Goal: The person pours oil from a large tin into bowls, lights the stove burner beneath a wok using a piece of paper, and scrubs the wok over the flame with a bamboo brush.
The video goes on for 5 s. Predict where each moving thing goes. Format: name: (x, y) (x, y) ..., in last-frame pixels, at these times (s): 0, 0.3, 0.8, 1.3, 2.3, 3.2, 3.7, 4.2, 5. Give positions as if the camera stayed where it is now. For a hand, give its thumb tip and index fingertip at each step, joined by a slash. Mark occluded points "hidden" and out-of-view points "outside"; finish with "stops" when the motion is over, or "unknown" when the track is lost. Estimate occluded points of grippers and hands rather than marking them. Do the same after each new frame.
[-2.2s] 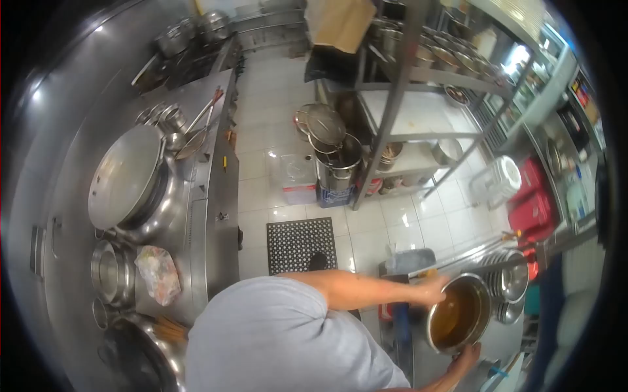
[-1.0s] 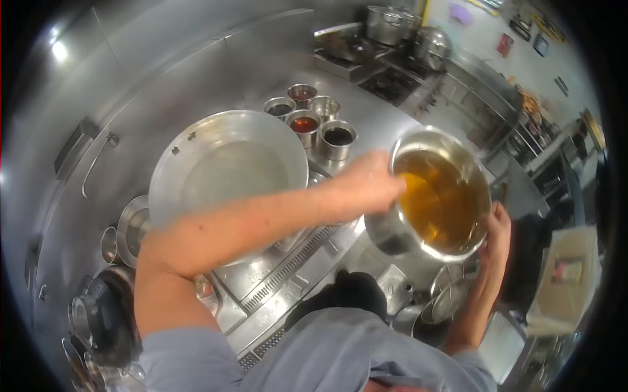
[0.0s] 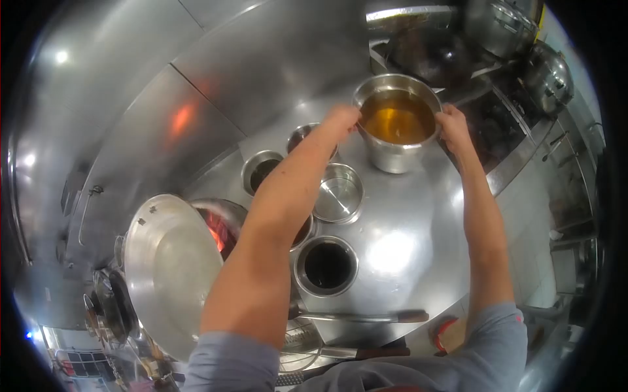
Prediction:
steel pot of oil: (397, 122) (370, 103) (317, 90) (297, 99) (265, 118) stops
left hand: (361, 114)/(359, 117) (324, 97)/(331, 77) (219, 258)/(243, 234) (223, 265)/(226, 243) (267, 218)/(257, 206) (270, 215)/(271, 204) (274, 209)/(274, 202) (276, 254)/(266, 244) outside
right hand: (437, 115)/(444, 116) (407, 91)/(412, 92) (347, 72)/(353, 72) (327, 78)/(331, 78) (283, 80)/(292, 83) (297, 103)/(307, 112) (339, 175)/(333, 168) (338, 174)/(333, 170) outside

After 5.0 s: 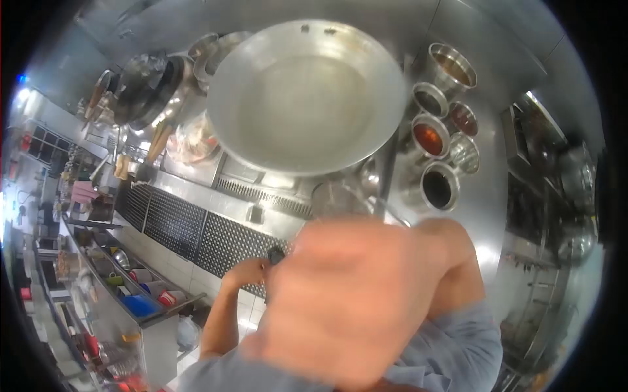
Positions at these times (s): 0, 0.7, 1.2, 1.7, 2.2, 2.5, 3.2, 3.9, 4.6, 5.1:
bamboo brush with black handle: (155, 152) (155, 152) (155, 152) (155, 152) (155, 152) (155, 152) (155, 152) (155, 152) (144, 152) (139, 172)
left hand: (275, 266)/(269, 270) (224, 326)/(225, 321) (193, 302)/(198, 302) (151, 277)/(157, 278) (174, 293)/(179, 295) (138, 283)/(142, 284) (110, 253)/(112, 255) (75, 174)/(80, 174) (114, 116)/(111, 120) (105, 110)/(103, 115)
right hand: (306, 304)/(324, 310) (244, 190)/(259, 190) (211, 193)/(224, 185) (151, 220)/(155, 217) (41, 227)/(41, 220) (31, 249)/(31, 244) (78, 210)/(82, 209) (106, 181)/(110, 178) (126, 178)/(139, 166) (121, 197)/(134, 189)

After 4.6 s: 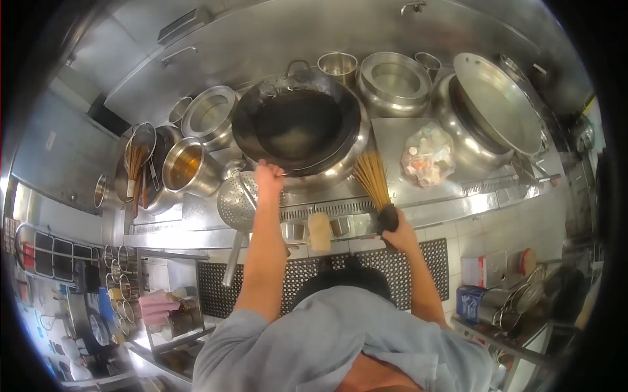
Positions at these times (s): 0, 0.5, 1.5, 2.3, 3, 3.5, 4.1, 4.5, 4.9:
black wok: (294, 122) (286, 120) (276, 118) (279, 115) (293, 115) (297, 118) (289, 120) (283, 119) (283, 119)
bamboo brush with black handle: (377, 191) (384, 219) (383, 225) (391, 201) (368, 111) (382, 208) outside (290, 149) (284, 127)
left hand: (263, 157)/(264, 165) (241, 149)/(240, 159) (241, 164)/(242, 173) (248, 175)/(251, 184) (263, 183)/(269, 191) (281, 161)/(286, 166) (311, 169)/(304, 169) stops
right hand: (385, 232)/(398, 206) (384, 264)/(400, 240) (378, 269)/(398, 247) (385, 236)/(394, 220) (373, 141)/(379, 127) (390, 250)/(402, 222) (320, 19)/outside (313, 159)/(310, 137) (298, 143)/(299, 125)

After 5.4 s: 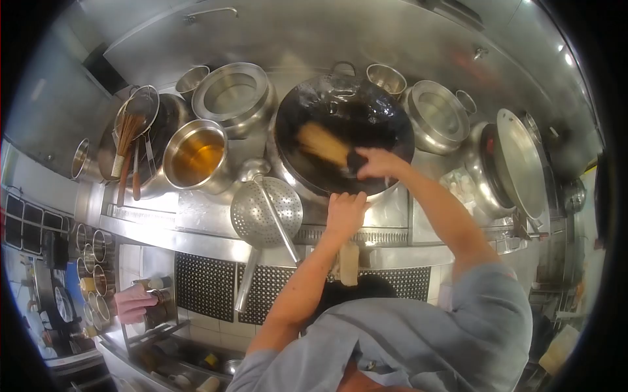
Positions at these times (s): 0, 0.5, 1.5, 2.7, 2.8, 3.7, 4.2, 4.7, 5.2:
steel pot of oil: (85, 161) (85, 161) (85, 161) (85, 161) (85, 161) (85, 161) (85, 161) (86, 160) (76, 176)
bamboo brush with black handle: (331, 149) (333, 159) (418, 221) (403, 224) stops
plastic bag of food scraps: (459, 190) (459, 190) (459, 190) (284, 286) (228, 275) (197, 225) stops
left hand: (367, 204)/(361, 204) (368, 203)/(362, 203) (401, 217)/(399, 201) (300, 369)/(302, 367) (292, 378)/(295, 376) (155, 330)/(161, 332) (68, 206)/(72, 206) (77, 173)/(77, 173) (64, 189)/(66, 184)
right hand: (364, 177)/(361, 151) (372, 182)/(368, 154) (414, 257)/(425, 234) (295, 263)/(284, 250) (230, 259)/(222, 244) (120, 253)/(125, 250) (77, 188)/(80, 189) (88, 152)/(90, 151) (82, 172)/(84, 171)

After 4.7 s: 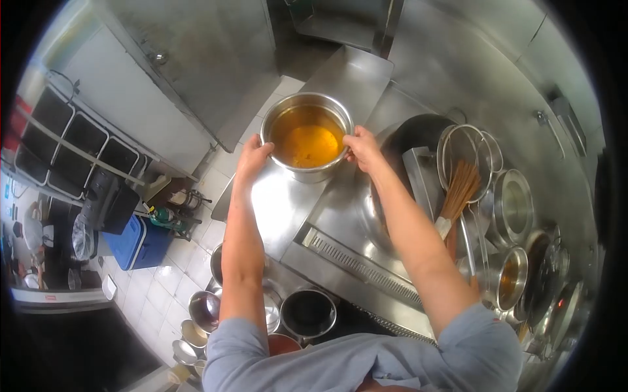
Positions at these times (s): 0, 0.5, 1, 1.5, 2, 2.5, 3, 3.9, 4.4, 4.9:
steel pot of oil: (307, 136) (322, 185) (473, 387) outside (525, 391) (539, 358) (544, 335) hidden hidden hidden
left hand: (271, 145)/(269, 144) (278, 200)/(273, 180) outside outside (532, 383)/(532, 382) (541, 354)/(541, 354) (545, 332)/(545, 332) outside outside outside
right hand: (344, 139)/(350, 139) (370, 203)/(380, 207) outside unknown

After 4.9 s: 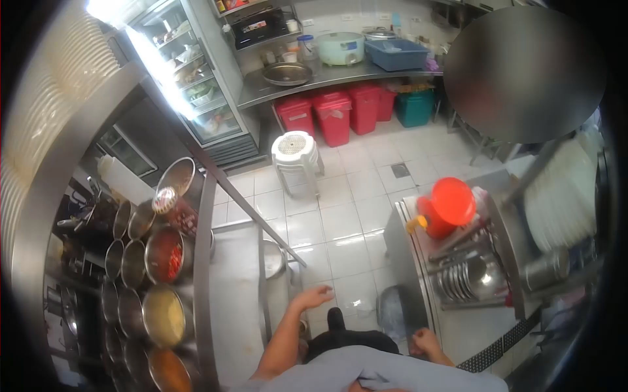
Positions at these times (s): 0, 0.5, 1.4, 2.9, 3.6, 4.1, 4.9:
white paper tub: hidden hidden hidden (20, 249) (20, 249) hidden (18, 265)
left hand: (333, 294)/(329, 286) (334, 197)/(333, 196) (232, 165)/(233, 171) (198, 244)/(197, 249) (146, 271)/(150, 273) (139, 264)/(142, 265) (140, 255)/(142, 256)
right hand: (412, 336)/(415, 335) (371, 267)/(376, 267) (343, 178)/(347, 181) (181, 192)/(184, 192) (23, 223)/(22, 225) unknown

